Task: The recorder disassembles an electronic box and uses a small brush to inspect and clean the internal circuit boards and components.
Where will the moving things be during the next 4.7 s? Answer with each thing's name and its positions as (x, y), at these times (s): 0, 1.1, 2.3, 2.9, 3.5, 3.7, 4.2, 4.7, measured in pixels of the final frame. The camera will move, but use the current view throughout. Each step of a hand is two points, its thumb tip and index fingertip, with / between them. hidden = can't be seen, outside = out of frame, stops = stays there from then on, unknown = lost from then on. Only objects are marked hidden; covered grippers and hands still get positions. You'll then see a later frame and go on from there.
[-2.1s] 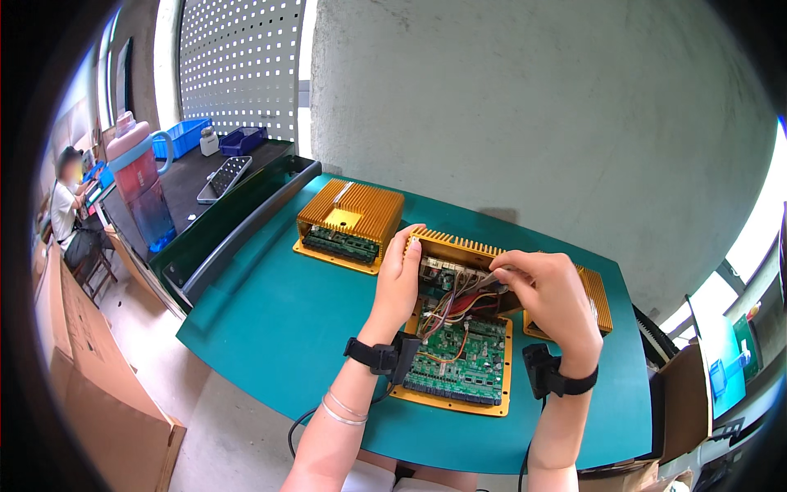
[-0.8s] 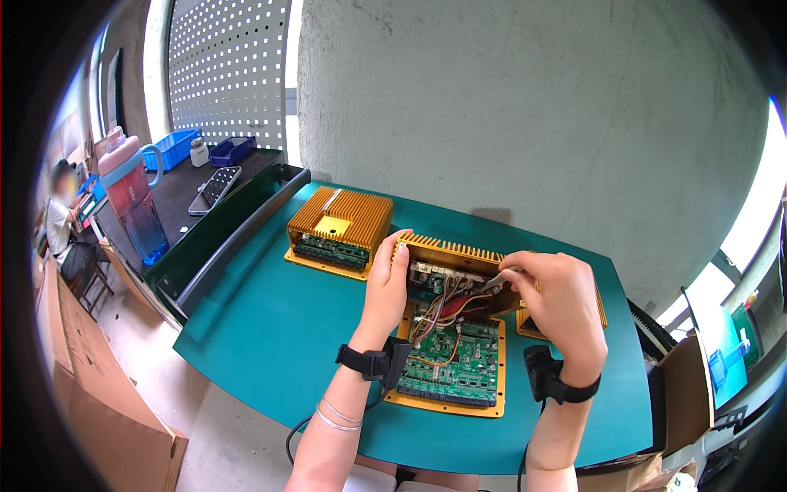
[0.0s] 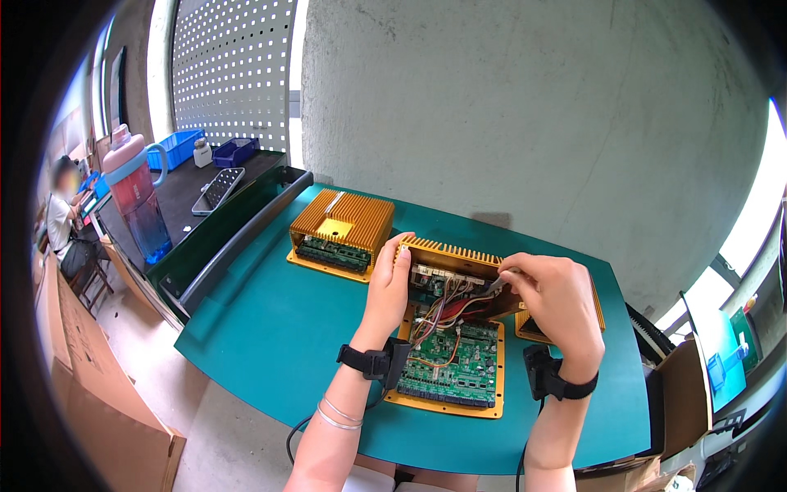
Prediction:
small grey toothbrush: (498, 282) (469, 270) (542, 280) (536, 276) (478, 286) (477, 299) (529, 342) (510, 365)
right hand: (510, 275)/(512, 275) (495, 269)/(496, 261) (574, 248)/(574, 258) (552, 251)/(557, 255) (487, 268)/(491, 269) (492, 282)/(494, 283) (597, 327)/(581, 331) (520, 397)/(510, 388)

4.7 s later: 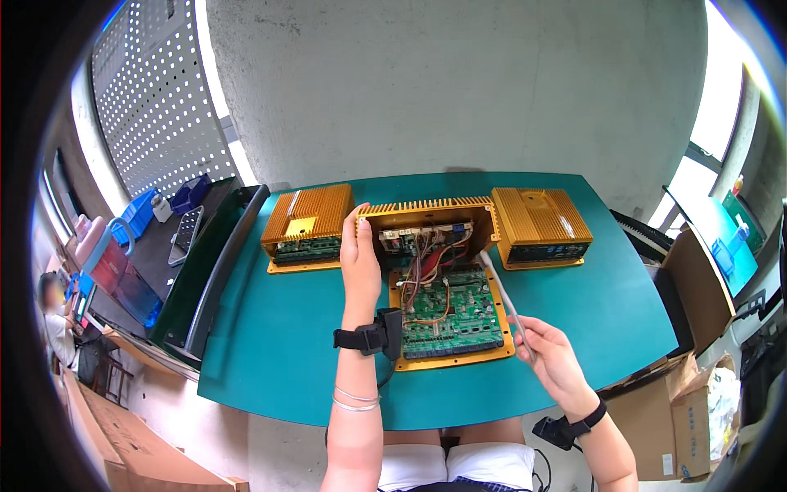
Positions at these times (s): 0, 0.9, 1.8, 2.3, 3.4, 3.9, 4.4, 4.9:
small grey toothbrush: (507, 300) (477, 279) (504, 266) (490, 270) (470, 299) (477, 278) (468, 301) (464, 301)
right hand: (527, 329)/(515, 322) (501, 303)/(493, 300) (533, 278)/(529, 274) (514, 278)/(506, 271) (503, 313)/(489, 304) (506, 297)/(496, 281) (497, 314)/(485, 298) (493, 309)/(480, 299)

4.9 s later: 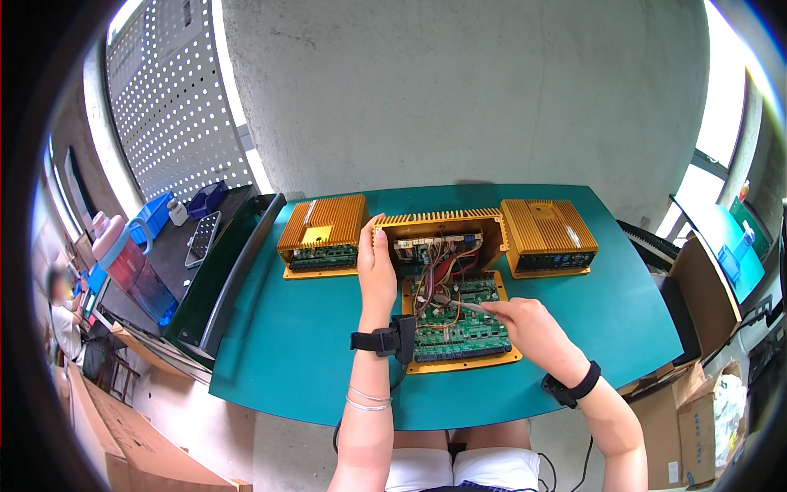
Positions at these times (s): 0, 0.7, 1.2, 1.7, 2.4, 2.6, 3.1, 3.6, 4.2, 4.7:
small grey toothbrush: (475, 307) (475, 289) (469, 294) (515, 293) (494, 270) (493, 268) (500, 265) (502, 273) (499, 277) (502, 267)
right hand: (502, 316)/(490, 305) (506, 308)/(489, 287) (501, 309)/(484, 290) (540, 306)/(535, 302) (512, 276)/(512, 272) (507, 275)/(508, 271) (521, 272)/(520, 273) (519, 280)/(521, 281) (517, 288)/(512, 280) (519, 273)/(517, 272)

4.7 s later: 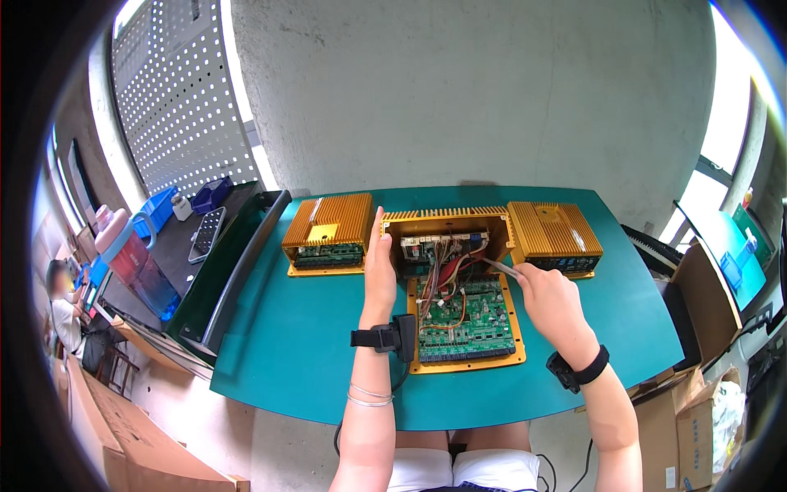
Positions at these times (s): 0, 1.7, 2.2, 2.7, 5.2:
small grey toothbrush: (507, 269) (483, 289) (501, 283) (515, 295) (513, 329)
right hand: (524, 276)/(521, 274) (494, 291)/(480, 285) (528, 286)/(517, 282) (541, 303)/(536, 308) (545, 346)/(544, 357)

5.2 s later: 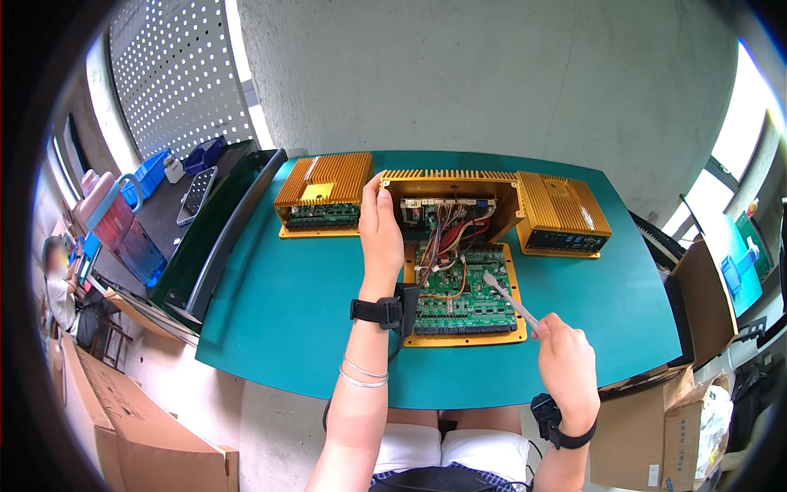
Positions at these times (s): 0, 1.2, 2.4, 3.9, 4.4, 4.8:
small grey toothbrush: (516, 305) (547, 322) (536, 322) (556, 338) (521, 346) (510, 353)
right hand: (549, 327)/(547, 338) (581, 328)/(582, 349) (569, 339)/(568, 364) (584, 359)/(579, 376) (549, 364)/(545, 360) (542, 372)/(534, 363)

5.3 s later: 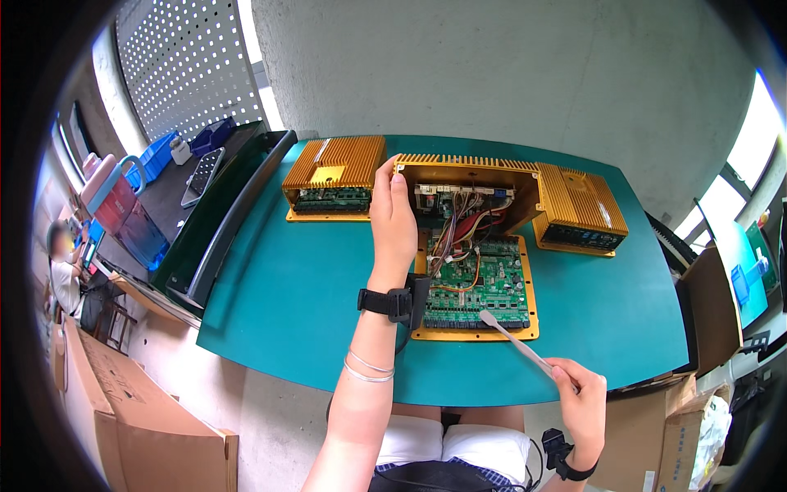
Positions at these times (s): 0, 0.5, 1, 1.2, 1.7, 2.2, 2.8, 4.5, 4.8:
small grey toothbrush: (525, 349) (547, 348) (560, 345) (535, 345) (499, 342) (464, 340) (508, 336) (523, 328) (504, 322)
right hand: (559, 369)/(552, 363) (580, 369)/(574, 366) (595, 367)/(585, 362) (568, 372)/(558, 355) (534, 369)/(521, 350) (501, 363)/(485, 345) (548, 352)/(535, 340) (553, 343)/(545, 337) (530, 340)/(523, 334)

